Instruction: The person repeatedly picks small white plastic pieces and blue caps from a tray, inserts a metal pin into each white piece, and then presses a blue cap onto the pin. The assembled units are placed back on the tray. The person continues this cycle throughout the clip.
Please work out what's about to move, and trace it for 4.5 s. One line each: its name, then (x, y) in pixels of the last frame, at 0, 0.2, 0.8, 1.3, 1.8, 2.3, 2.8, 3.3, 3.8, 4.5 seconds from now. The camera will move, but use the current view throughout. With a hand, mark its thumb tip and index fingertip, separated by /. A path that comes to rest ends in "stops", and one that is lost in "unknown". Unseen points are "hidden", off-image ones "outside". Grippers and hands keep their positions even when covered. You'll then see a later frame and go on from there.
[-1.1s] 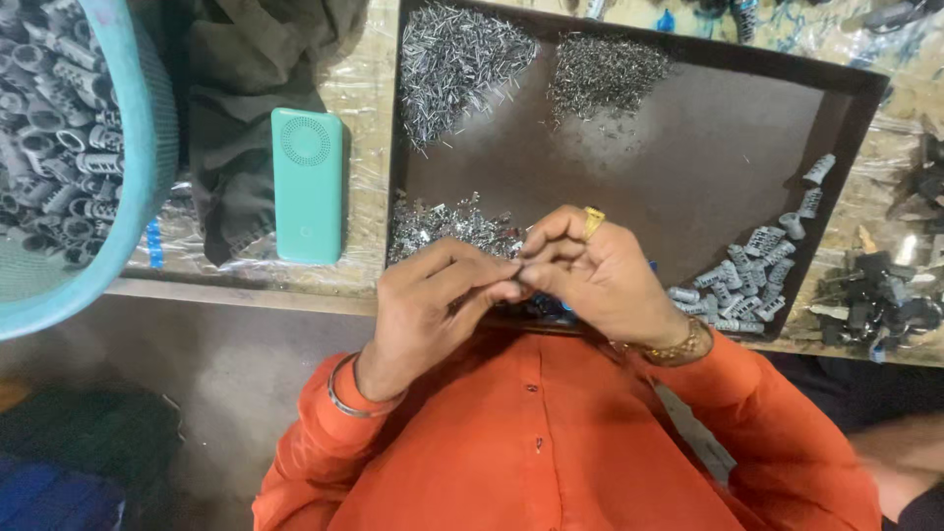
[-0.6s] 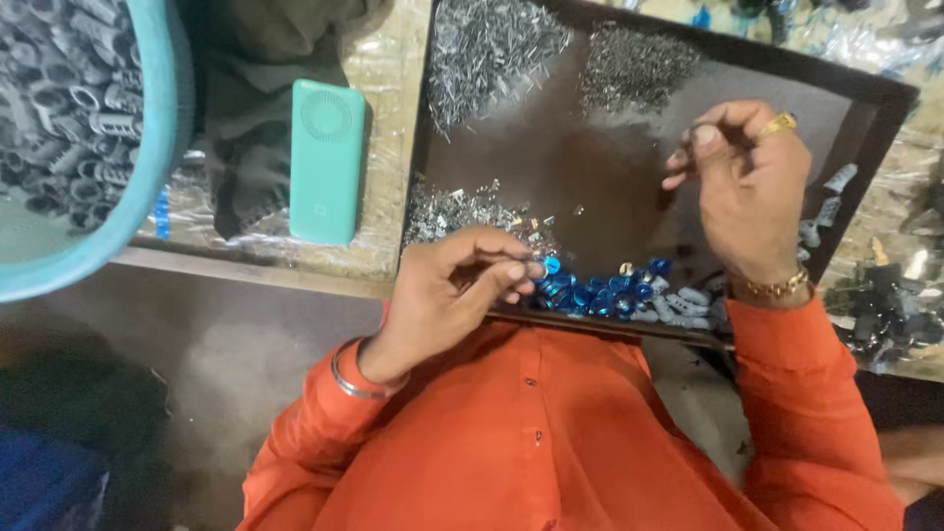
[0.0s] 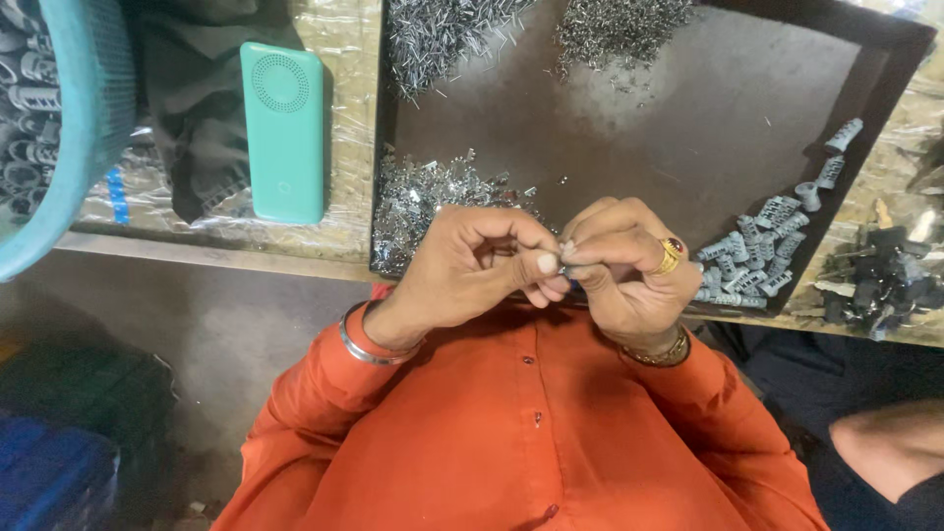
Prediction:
small metal clip: (562, 267) (558, 269) (493, 235) (449, 193) (492, 248) (556, 247) (560, 254) (555, 264) (569, 266) (541, 280)
thin metal pin: hidden hidden (477, 49) (509, 64) hidden hidden hidden hidden hidden hidden
tiny metal spring: hidden hidden hidden hidden hidden hidden hidden (653, 98) (630, 181) (553, 285)
left hand: (544, 256)/(555, 258) (535, 272)/(546, 267) (485, 239)/(484, 234) (439, 192)/(445, 197) (483, 252)/(486, 249) (541, 249)/(547, 249) (546, 256)/(552, 257) (541, 262)/(546, 262) (554, 263)/(560, 261) (527, 273)/(531, 274)
right hand: (578, 260)/(586, 252) (557, 265)/(561, 265) (520, 72)/(515, 65) (505, 95)/(505, 83) (679, 131)/(683, 117) (666, 107)/(675, 106) (672, 93)/(685, 94) (669, 113)/(674, 97) (652, 179)/(667, 165) (557, 279)/(558, 274)

